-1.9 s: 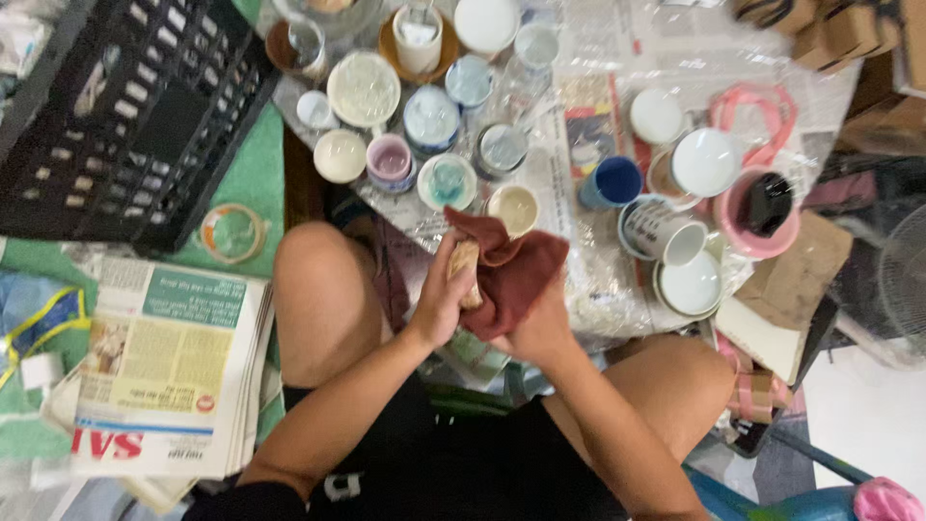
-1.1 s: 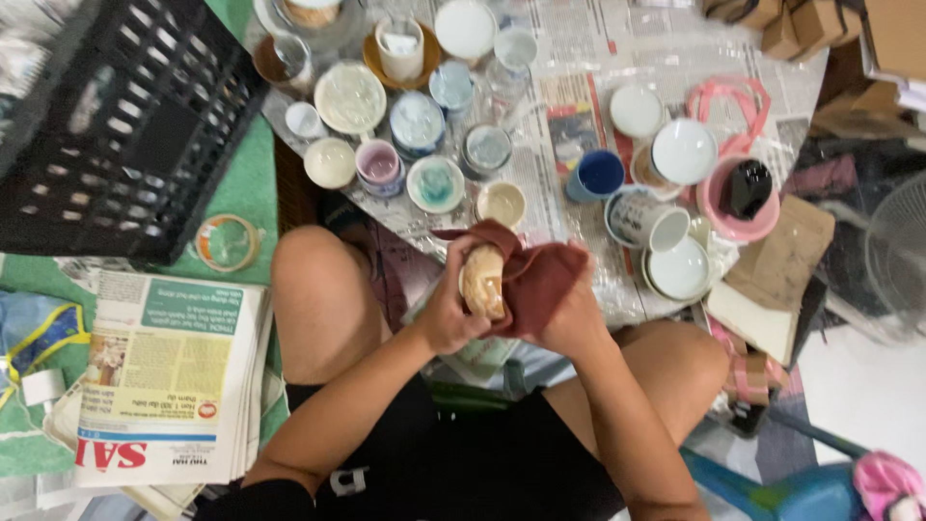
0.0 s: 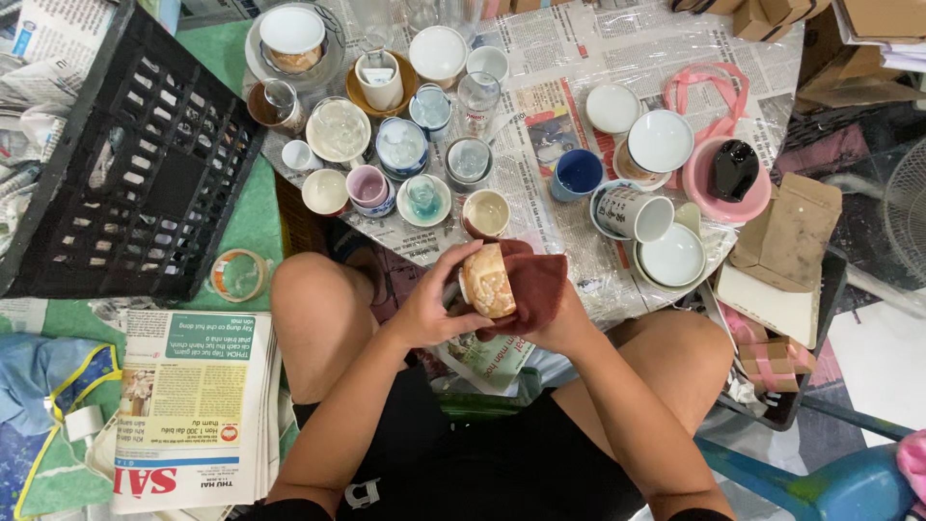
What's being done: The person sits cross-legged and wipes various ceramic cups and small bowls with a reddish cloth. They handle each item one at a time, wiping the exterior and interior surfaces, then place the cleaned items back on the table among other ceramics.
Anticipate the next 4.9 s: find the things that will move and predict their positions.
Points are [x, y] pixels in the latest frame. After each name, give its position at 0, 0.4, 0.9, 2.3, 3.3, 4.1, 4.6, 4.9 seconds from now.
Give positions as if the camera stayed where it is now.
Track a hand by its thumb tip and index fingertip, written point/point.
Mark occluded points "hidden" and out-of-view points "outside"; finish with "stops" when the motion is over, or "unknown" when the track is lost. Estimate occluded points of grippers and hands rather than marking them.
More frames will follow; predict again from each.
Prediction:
reddish-brown cloth: [532, 287] [518, 286] [512, 296] [506, 299] [513, 291] [504, 300] [509, 291] [508, 291]
small tan patterned bowl with white interior: [488, 281] [474, 276] [476, 280] [468, 278] [480, 279] stops
left hand: [490, 324]/[478, 241] [469, 288]/[477, 246] [476, 316]/[479, 237] [460, 297]/[468, 243] [464, 281]/[481, 256] [464, 279]/[481, 252] [481, 312]/[474, 241] [481, 295]/[477, 248]
right hand: [483, 337]/[488, 279] [482, 314]/[480, 274] [509, 323]/[499, 298] [488, 327]/[471, 293] [503, 318]/[489, 284] [499, 308]/[490, 276] [500, 310]/[489, 278] [500, 306]/[491, 265]

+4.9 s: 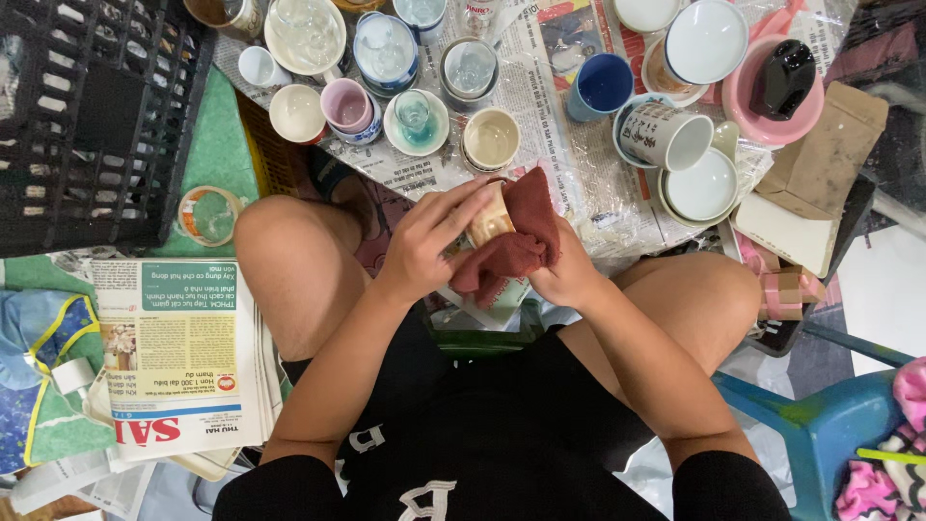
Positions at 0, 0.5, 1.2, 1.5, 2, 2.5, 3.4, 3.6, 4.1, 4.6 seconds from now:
reddish-brown cloth: [521, 236] [528, 244] [546, 228] [472, 251] [473, 248] [478, 260] [473, 222] [489, 224] [491, 221] [477, 227]
small tan patterned bowl with white interior: [489, 216] [501, 219] [501, 236] hidden hidden hidden hidden [474, 203] [475, 203] [465, 206]
left hand: [490, 242]/[487, 189] [499, 255]/[489, 193] [469, 228]/[504, 220] [501, 245]/[522, 214] [501, 269]/[499, 205] [523, 272]/[519, 201] [429, 184]/[510, 167] [442, 203]/[512, 184] [469, 220]/[485, 189] [447, 227]/[484, 206]
right hand: [510, 253]/[501, 206] [504, 262]/[505, 210] [472, 263]/[481, 193] [475, 309]/[467, 215] [495, 281]/[496, 187] [520, 301]/[514, 190] [493, 274]/[493, 256] [502, 270]/[518, 242] [499, 268]/[490, 247] [486, 264]/[494, 236]

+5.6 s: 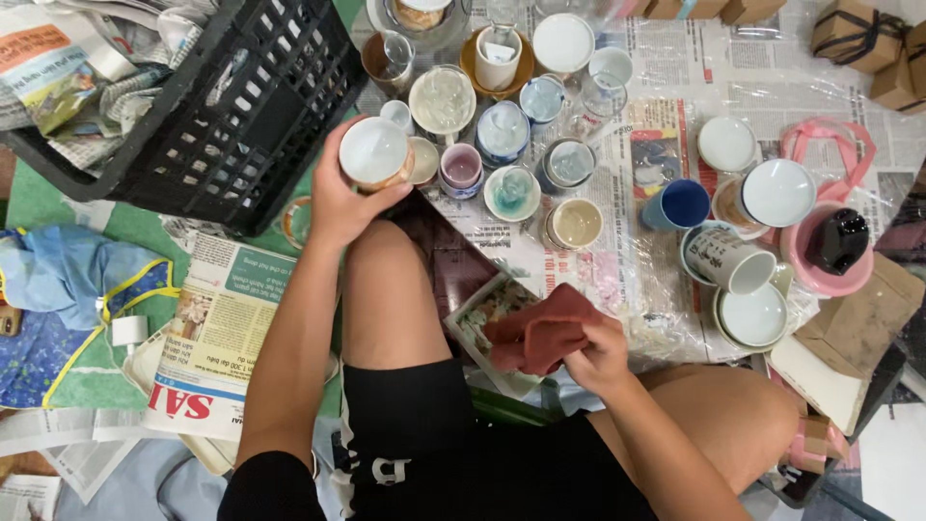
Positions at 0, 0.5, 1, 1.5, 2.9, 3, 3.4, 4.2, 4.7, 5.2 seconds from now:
reddish-brown cloth: [541, 331] [530, 317] [529, 312] [532, 311] [727, 311] [724, 314] [656, 296] [590, 319] [584, 333] [610, 299]
small tan patterned bowl with white interior: [376, 153] [411, 146] [411, 138] [420, 150] stops
tall blue ceramic cup: [677, 205] [677, 205] [677, 205] [677, 205] [578, 182] [526, 180] [521, 233] [563, 293] [567, 308] [565, 290]
left hand: [410, 188]/[368, 116] [430, 178]/[398, 118] [427, 173]/[395, 112] [419, 176]/[372, 111] [556, 160]/[580, 149] [497, 153]/[523, 141] [508, 236]/[529, 205] [567, 295]/[572, 283] [573, 337]/[593, 283] [549, 264]/[554, 268]
right hand: [563, 331]/[557, 324] [551, 326]/[547, 320] [546, 325]/[546, 316] [548, 321]/[547, 310] [806, 299]/[797, 270] [801, 296]/[792, 264] [716, 258]/[696, 237] [583, 351]/[576, 348] [576, 341]/[568, 325] [560, 340]/[557, 322]

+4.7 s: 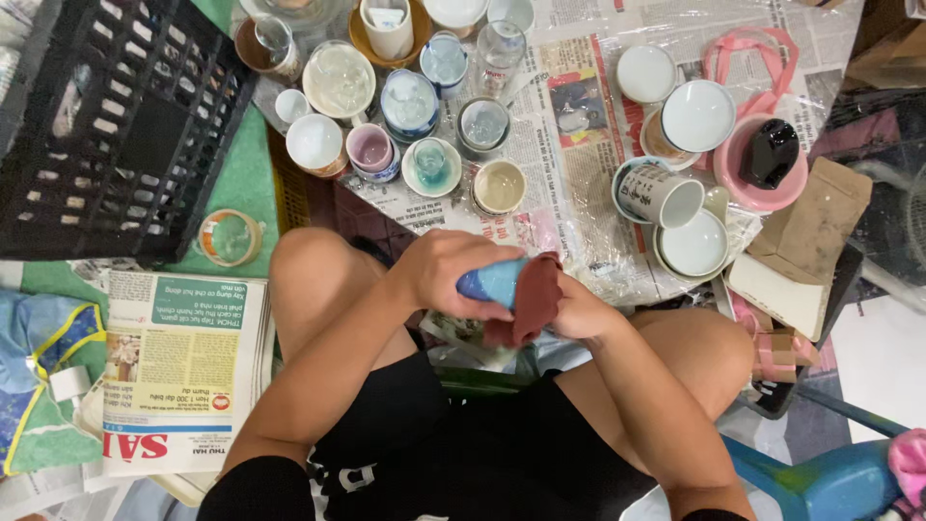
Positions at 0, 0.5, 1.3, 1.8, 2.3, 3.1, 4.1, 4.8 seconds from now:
reddish-brown cloth: [531, 300] [546, 261] [527, 277] [551, 261] [542, 274] [544, 279] [568, 299] [510, 232]
tall blue ceramic cup: [495, 282] [498, 261] [487, 252] [497, 255] [500, 252] [503, 256] [545, 318] [485, 237]
left hand: [505, 311]/[512, 253] [466, 242]/[483, 242] [475, 287]/[492, 224] [484, 264]/[489, 231] [492, 285]/[504, 229] [506, 262]/[520, 251] [519, 294]/[532, 281] [505, 250]/[495, 228]
right hand: [526, 309]/[514, 295] [504, 313]/[497, 295] [533, 303]/[505, 292] [511, 306]/[495, 292] [544, 281]/[526, 266] [582, 261]/[565, 216] [551, 259]/[538, 250] [472, 310]/[519, 228]

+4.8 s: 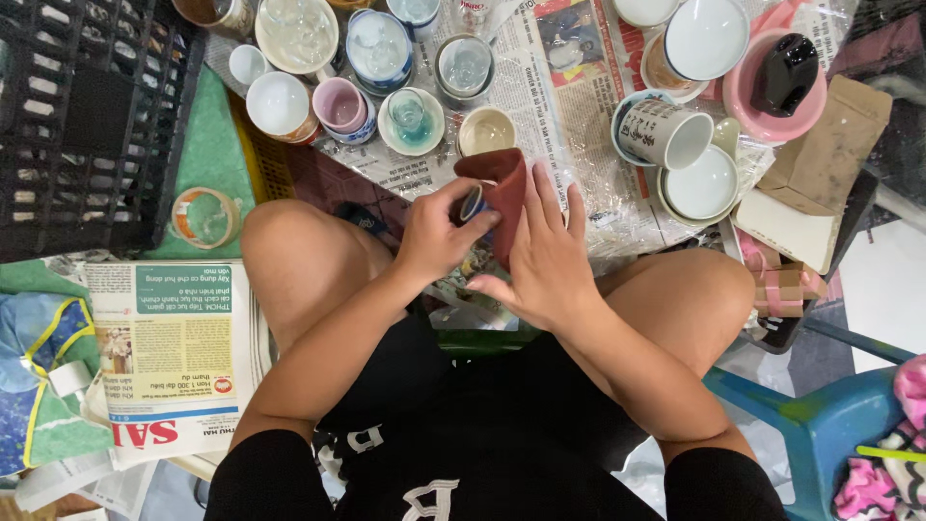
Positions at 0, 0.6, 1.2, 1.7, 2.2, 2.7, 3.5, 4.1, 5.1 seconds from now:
reddish-brown cloth: [501, 195] [517, 171] [560, 216] [529, 174] [509, 198] [545, 219] [517, 242] [517, 217] [492, 241]
tall blue ceramic cup: [475, 203] [496, 203] [520, 203] [492, 147] [458, 175] [511, 225] hidden hidden hidden
left hand: [498, 215]/[485, 191] [481, 211]/[491, 174] [469, 228]/[505, 185] [488, 236]/[521, 204] [497, 262]/[531, 218] [494, 279]/[492, 227] [496, 272]/[498, 252] [488, 259]/[500, 236] [471, 214]/[488, 202]
right hand: [464, 285]/[511, 191] [454, 279]/[491, 202] [619, 198]/[608, 138] [488, 277]/[476, 244] [520, 238]/[617, 208] [523, 272]/[531, 178] [519, 285]/[492, 195] [504, 278]/[503, 182] [505, 248]/[502, 209]

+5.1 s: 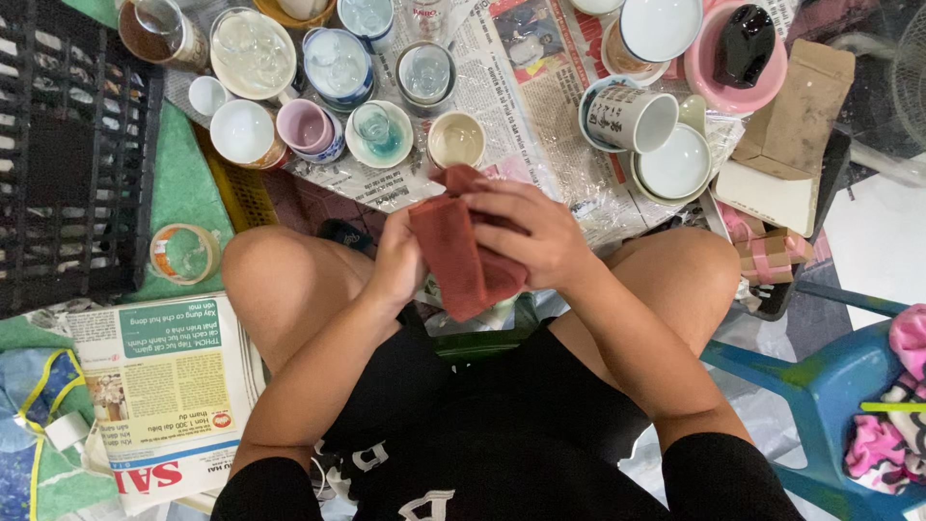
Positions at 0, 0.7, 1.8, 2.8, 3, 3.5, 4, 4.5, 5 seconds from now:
reddish-brown cloth: [463, 249] [522, 265] [491, 201] [521, 229] [562, 188] [706, 212] [778, 205] outside outside
tall blue ceramic cup: hidden [476, 232] [458, 203] [524, 235] [627, 208] [633, 52] [542, 84] [631, 58] [631, 58]
left hand: [445, 223]/[461, 209] [481, 287]/[473, 260] [441, 209]/[456, 207] [486, 273]/[477, 259] [486, 222]/[480, 209] [534, 76]/[525, 69] [486, 111]/[480, 111] [558, 78]/[555, 48] [653, 89]/outside
right hand: [478, 254]/[468, 216] [512, 247]/[491, 223] [480, 233]/[489, 195] [530, 190]/[511, 189] [581, 174]/[559, 156] [785, 172]/[733, 99] [875, 140]/[858, 114] outside outside

